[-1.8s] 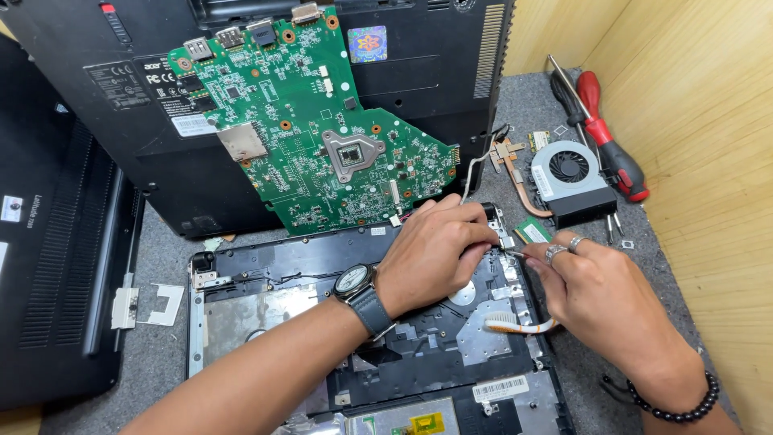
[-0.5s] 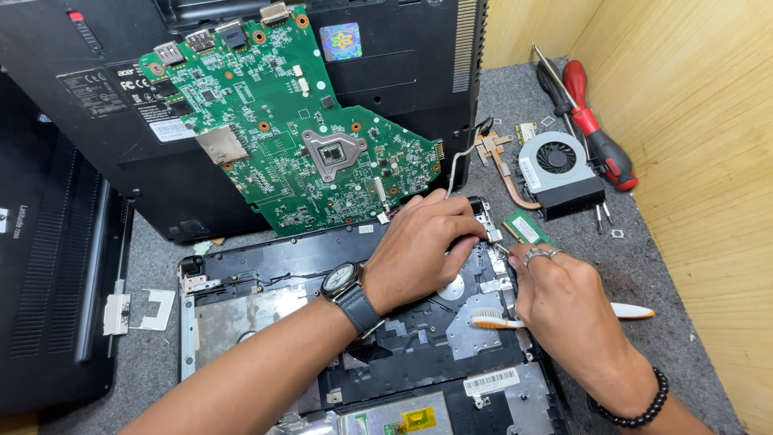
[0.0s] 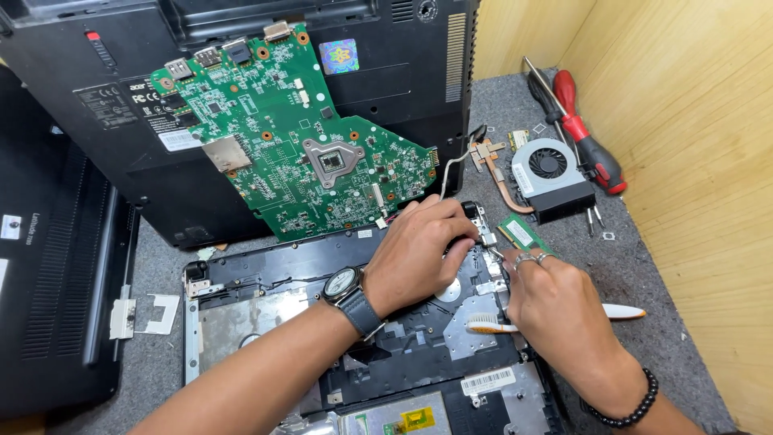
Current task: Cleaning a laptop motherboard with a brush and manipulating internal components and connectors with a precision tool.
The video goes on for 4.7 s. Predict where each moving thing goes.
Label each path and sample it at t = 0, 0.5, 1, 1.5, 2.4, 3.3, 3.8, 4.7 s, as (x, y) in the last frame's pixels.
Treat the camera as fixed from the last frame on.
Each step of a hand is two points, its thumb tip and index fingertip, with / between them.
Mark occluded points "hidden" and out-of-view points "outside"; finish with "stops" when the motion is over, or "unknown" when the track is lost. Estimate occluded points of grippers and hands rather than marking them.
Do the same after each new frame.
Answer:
thin red precision tool: (499, 254) (545, 246) (515, 247) (527, 257) (518, 256) (510, 256) (510, 258) (500, 248)
right hand: (524, 275)/(509, 260) (551, 243)/(546, 241) (528, 248)/(529, 239) (516, 255)/(523, 252) (516, 259)/(525, 269) (516, 264)/(529, 280) (513, 261)/(522, 264) (538, 271)/(506, 246)

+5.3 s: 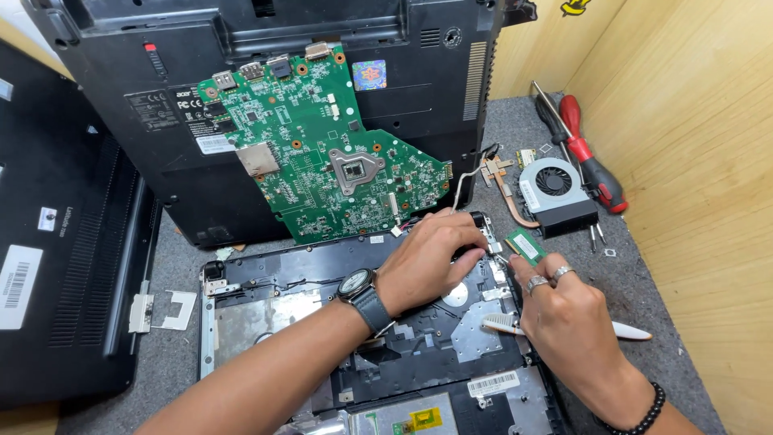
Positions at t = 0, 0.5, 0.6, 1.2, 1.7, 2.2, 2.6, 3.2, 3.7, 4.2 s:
thin red precision tool: (505, 260) hidden hidden hidden (505, 261) (504, 256) (518, 281) (451, 273) (489, 203) hidden
left hand: (485, 253)/(485, 250) (483, 251)/(481, 253) (481, 250)/(480, 250) (482, 251)/(483, 249) (483, 251)/(486, 249) (477, 252)/(485, 251) (482, 253)/(481, 250) (462, 223)/(483, 230) (469, 220)/(487, 203) (437, 254)/(470, 243)
right hand: (532, 282)/(517, 258) (545, 271)/(542, 277) (543, 262)/(522, 256) (534, 267)/(537, 284) (525, 272)/(513, 259) (522, 258)/(514, 257) (521, 293)/(505, 290) (451, 266)/(455, 271) (466, 212)/(463, 214) (513, 232)/(496, 227)

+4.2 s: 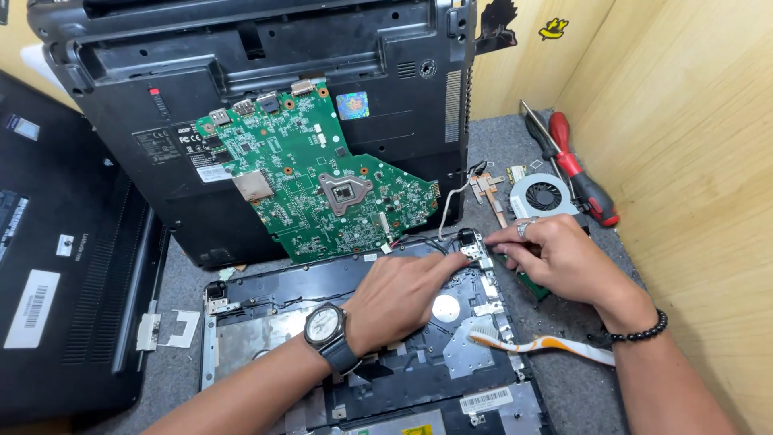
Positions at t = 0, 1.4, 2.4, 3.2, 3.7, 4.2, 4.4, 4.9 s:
left hand: (428, 270)/(462, 259) (445, 269)/(458, 275) (453, 251)/(467, 252) (450, 263)/(467, 262) (449, 261)/(456, 265) (456, 261)/(456, 271) (459, 253)/(473, 260) (451, 267)/(448, 267)
right hand: (506, 248)/(489, 242) (497, 274)/(490, 261) (502, 265)/(492, 264) stops

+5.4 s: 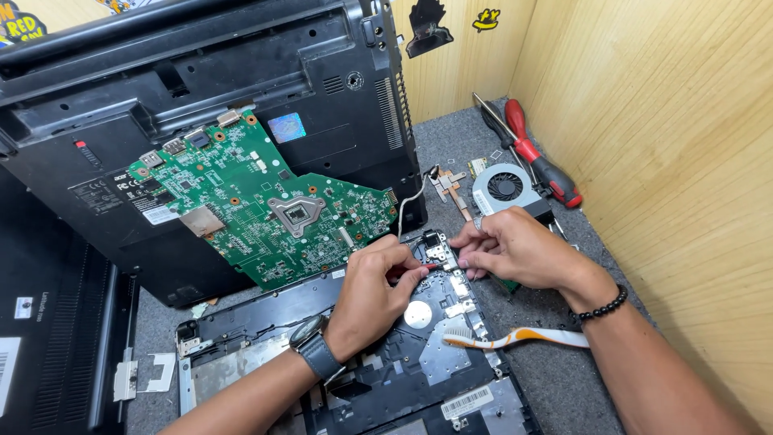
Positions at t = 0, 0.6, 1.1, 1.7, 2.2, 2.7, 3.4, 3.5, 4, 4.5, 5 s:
left hand: (423, 268)/(417, 273) (437, 256)/(438, 261) (421, 271)/(427, 270) (422, 271)/(425, 272) (425, 265)/(425, 271) (431, 269)/(427, 274) (434, 268)/(427, 274) (435, 269)/(428, 273) (462, 253)/(461, 257) (422, 267)/(435, 263) (407, 272)/(423, 276)
right hand: (464, 263)/(456, 258) (463, 262)/(459, 263) (465, 262)/(458, 259) (466, 261)/(459, 261) (465, 261)/(457, 258) (466, 261)/(461, 260) (468, 260)/(464, 260) (469, 260)/(465, 260) (477, 256)/(481, 257) (464, 262)/(485, 266) (466, 260)/(485, 265)

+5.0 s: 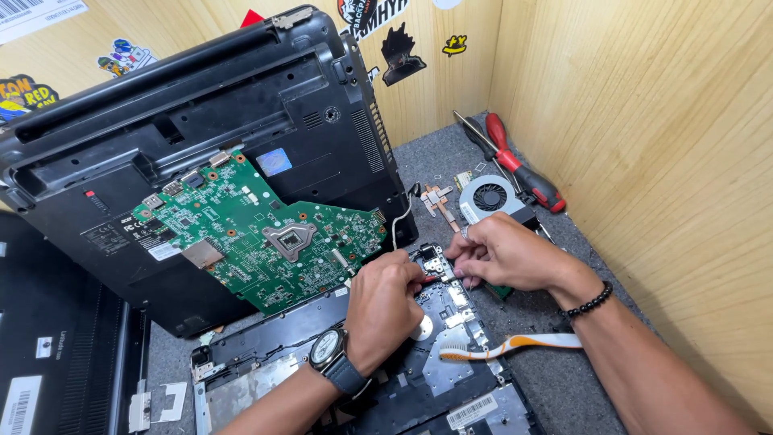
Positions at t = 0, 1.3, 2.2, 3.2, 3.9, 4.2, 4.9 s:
thin red precision tool: (428, 279) (438, 248) (447, 215) (479, 260) (474, 287) (472, 300) (478, 241)
small metal power jack with wires: (447, 277) hidden hidden (421, 264) (427, 270) (421, 286) (418, 272)
left hand: (398, 287)/(413, 290) (444, 254)/(434, 242) (414, 282)/(410, 294) (399, 269)/(367, 301) (409, 281)/(410, 279) (404, 282)/(422, 272) (399, 281)/(409, 269)
right hand: (453, 271)/(472, 275) (447, 243)/(442, 253) (459, 224)/(442, 216) (427, 281)/(409, 254) (421, 289)/(413, 267) (411, 299)/(407, 282) (452, 255)/(456, 243)

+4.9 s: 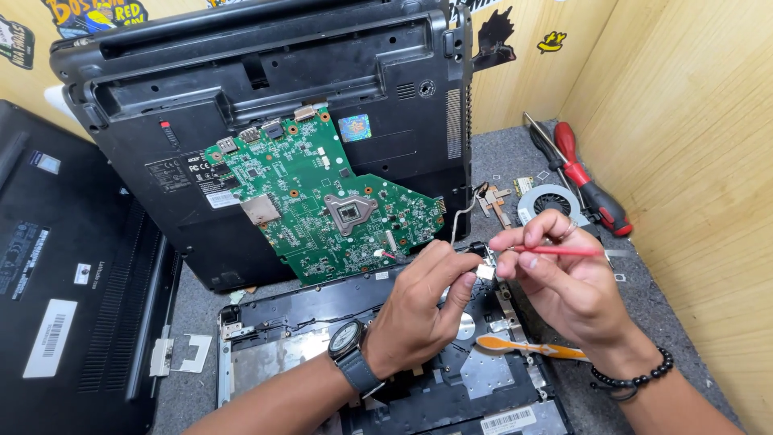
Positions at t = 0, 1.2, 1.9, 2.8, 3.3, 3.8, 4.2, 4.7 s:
thin red precision tool: (558, 250) (534, 277) (551, 288) (538, 260) (534, 261) (535, 264) (539, 257) (545, 274)
small metal power jack with wires: (484, 271) (484, 267) (482, 266) (484, 280) (487, 279) (476, 260) (491, 282) (499, 278)
left hand: (473, 276)/(481, 266) (474, 271)/(478, 261) (470, 273)/(470, 274) (474, 285)/(473, 291) (479, 280)/(483, 277) (472, 251)/(479, 257) (485, 284)/(486, 284) (483, 283)/(487, 281)
right hand: (525, 260)/(531, 249) (485, 275)/(483, 271) (499, 263)/(482, 282) (507, 240)/(528, 263) (504, 237)/(500, 254) (505, 237)/(498, 255) (511, 240)/(503, 246) (511, 278)/(499, 271)

